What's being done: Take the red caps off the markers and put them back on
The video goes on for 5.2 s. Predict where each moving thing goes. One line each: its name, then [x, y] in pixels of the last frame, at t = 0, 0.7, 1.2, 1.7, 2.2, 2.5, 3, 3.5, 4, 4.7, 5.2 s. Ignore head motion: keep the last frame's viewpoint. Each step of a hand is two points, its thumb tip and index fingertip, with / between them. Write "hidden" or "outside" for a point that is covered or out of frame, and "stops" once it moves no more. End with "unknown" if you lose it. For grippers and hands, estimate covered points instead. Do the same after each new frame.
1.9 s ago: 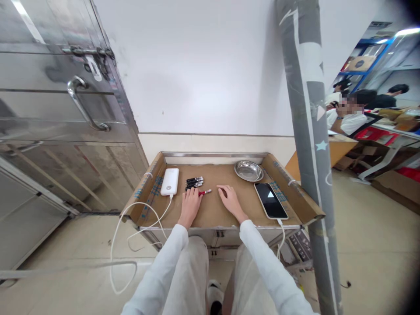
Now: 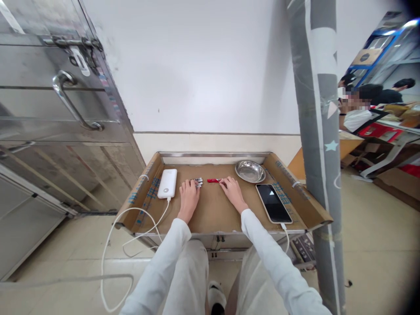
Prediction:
black marker: [196, 185] [212, 186] [212, 186] [214, 185] [215, 186] [219, 185] [215, 185] stops
black marker: [193, 188] [193, 188] [193, 188] [193, 188] [193, 188] [193, 188] [193, 188] [194, 188] [212, 183] [212, 188] [212, 188]
left hand: [198, 187]/[197, 186] [213, 187]/[213, 183] [206, 184]/[207, 182] [211, 195]/[214, 190] [213, 192]/[215, 191] [218, 191]/[219, 188] [210, 186]/[211, 187] [196, 190]/[195, 189] [209, 181]/[210, 177] [205, 191]/[208, 187] [209, 191]/[209, 188]
right hand: [221, 183]/[220, 184] [219, 184]/[215, 185] [222, 186]/[220, 183] [221, 190]/[216, 186] [223, 190]/[220, 191] [227, 186]/[225, 186] [223, 187]/[220, 187] [221, 186]/[217, 186] [220, 186]/[217, 184] [218, 196]/[214, 191] [220, 192]/[217, 191]

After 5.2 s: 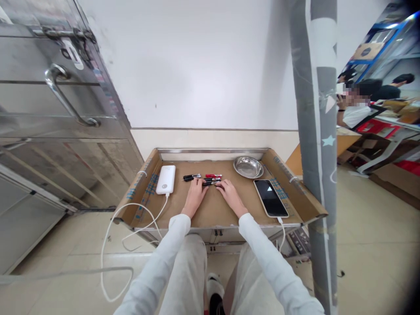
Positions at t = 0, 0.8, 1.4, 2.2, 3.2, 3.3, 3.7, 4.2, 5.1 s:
black marker: [191, 179] [192, 178] [210, 181] [208, 191] [206, 184] [206, 183] [204, 184] [204, 183] [211, 184]
left hand: [207, 187]/[207, 184] [191, 181]/[190, 178] [211, 183]/[212, 178] [201, 191]/[202, 191] [200, 186]/[202, 184] [199, 185]/[201, 183] [196, 186]/[198, 185] [197, 184]/[200, 182] [209, 188]/[211, 183]
right hand: [218, 188]/[215, 187] [216, 183]/[212, 183] [214, 180]/[213, 180] [223, 183]/[223, 181] [220, 185]/[215, 185] [220, 186]/[215, 185] [218, 184]/[213, 183] [219, 184]/[213, 183] [218, 187]/[212, 186]

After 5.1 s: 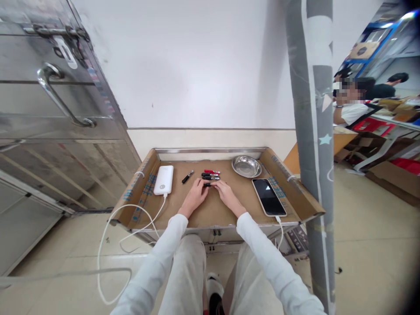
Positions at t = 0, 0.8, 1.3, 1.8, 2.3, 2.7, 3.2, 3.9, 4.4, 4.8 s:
black marker: [188, 177] [188, 177] [188, 177] [188, 177] [190, 177] [208, 178] [209, 185] stops
left hand: [207, 188]/[209, 183] [205, 186]/[207, 183] [207, 187]/[208, 184] [198, 181]/[200, 178] [191, 181]/[192, 179] [207, 179]/[206, 174] [205, 188]/[207, 188] [206, 188]/[207, 188] [189, 185]/[189, 181] [190, 185]/[190, 182]
right hand: [216, 187]/[210, 186] [225, 183]/[223, 183] [218, 186]/[217, 185] [215, 185]/[212, 185] [212, 182]/[211, 179] [214, 181]/[211, 181] [213, 187]/[210, 186] [217, 186]/[215, 186] [226, 187]/[224, 181] [226, 187]/[223, 182]

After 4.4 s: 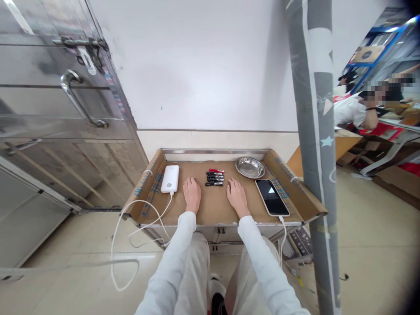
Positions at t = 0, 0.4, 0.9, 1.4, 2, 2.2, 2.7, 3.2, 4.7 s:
black marker: [214, 185] [214, 185] [215, 184] [215, 182] [215, 182] [214, 187] [206, 179] [195, 177] [196, 176]
left hand: [194, 183]/[195, 180] [195, 184]/[195, 181] [211, 189]/[212, 188] [213, 183]/[214, 181] [217, 187]/[217, 183] [218, 188]/[217, 186] [211, 181]/[211, 178] [205, 181]/[207, 178] [216, 185]/[215, 183]
right hand: [230, 186]/[228, 180] [230, 186]/[227, 181] [222, 189]/[219, 189] [222, 183]/[219, 181] [225, 182]/[221, 180] [227, 181]/[225, 179] [219, 188]/[216, 174] [223, 184]/[220, 182] [228, 181]/[225, 180]

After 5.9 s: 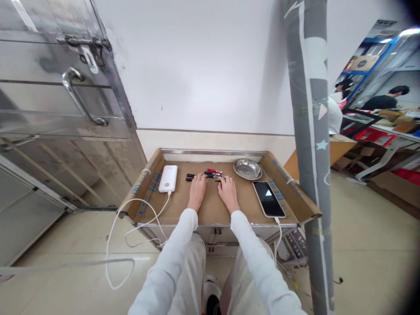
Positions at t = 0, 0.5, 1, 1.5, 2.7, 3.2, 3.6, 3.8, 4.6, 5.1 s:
black marker: [213, 173] [213, 173] [213, 173] [213, 173] [213, 173] [213, 173] [213, 173] [213, 173] [217, 182] [196, 183]
black marker: [213, 177] [213, 177] [215, 177] [212, 183] [192, 183] stops
left hand: [204, 179]/[205, 176] [212, 182]/[213, 183] [215, 183]/[218, 176] [213, 186]/[213, 183] [204, 184]/[206, 180] [210, 181]/[211, 182] [213, 181]/[215, 182] [215, 182]/[216, 183] [218, 184]/[217, 183] [201, 185]/[200, 183]

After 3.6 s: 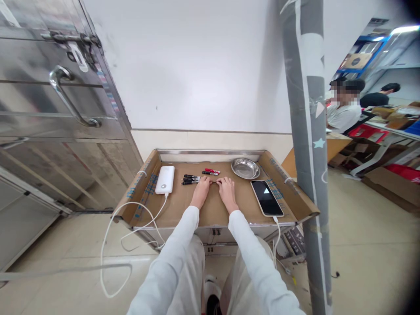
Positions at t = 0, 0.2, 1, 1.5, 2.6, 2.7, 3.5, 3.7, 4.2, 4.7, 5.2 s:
red marker: [213, 170] [213, 170] [213, 170] [213, 170] [213, 170] [213, 170] [213, 170] [214, 170] [212, 183] [200, 184] [189, 189]
black marker: [210, 173] [210, 173] [214, 182] [194, 184] [190, 185] stops
left hand: [211, 182]/[213, 182] [213, 183]/[214, 183] [216, 185]/[215, 183] [198, 186]/[198, 184] [208, 182]/[207, 182] [208, 181]/[208, 182] [212, 179]/[217, 174] [215, 176]/[218, 170] [212, 187]/[213, 185] [204, 186]/[204, 183] [201, 190]/[204, 187]
right hand: [220, 181]/[218, 182] [218, 182]/[216, 183] [226, 184]/[224, 184] [216, 188]/[213, 176] [218, 178]/[217, 176] [217, 179]/[216, 179] [220, 182]/[217, 182] [224, 182]/[221, 180] [223, 187]/[218, 183] [215, 193]/[213, 177] [220, 194]/[218, 186]

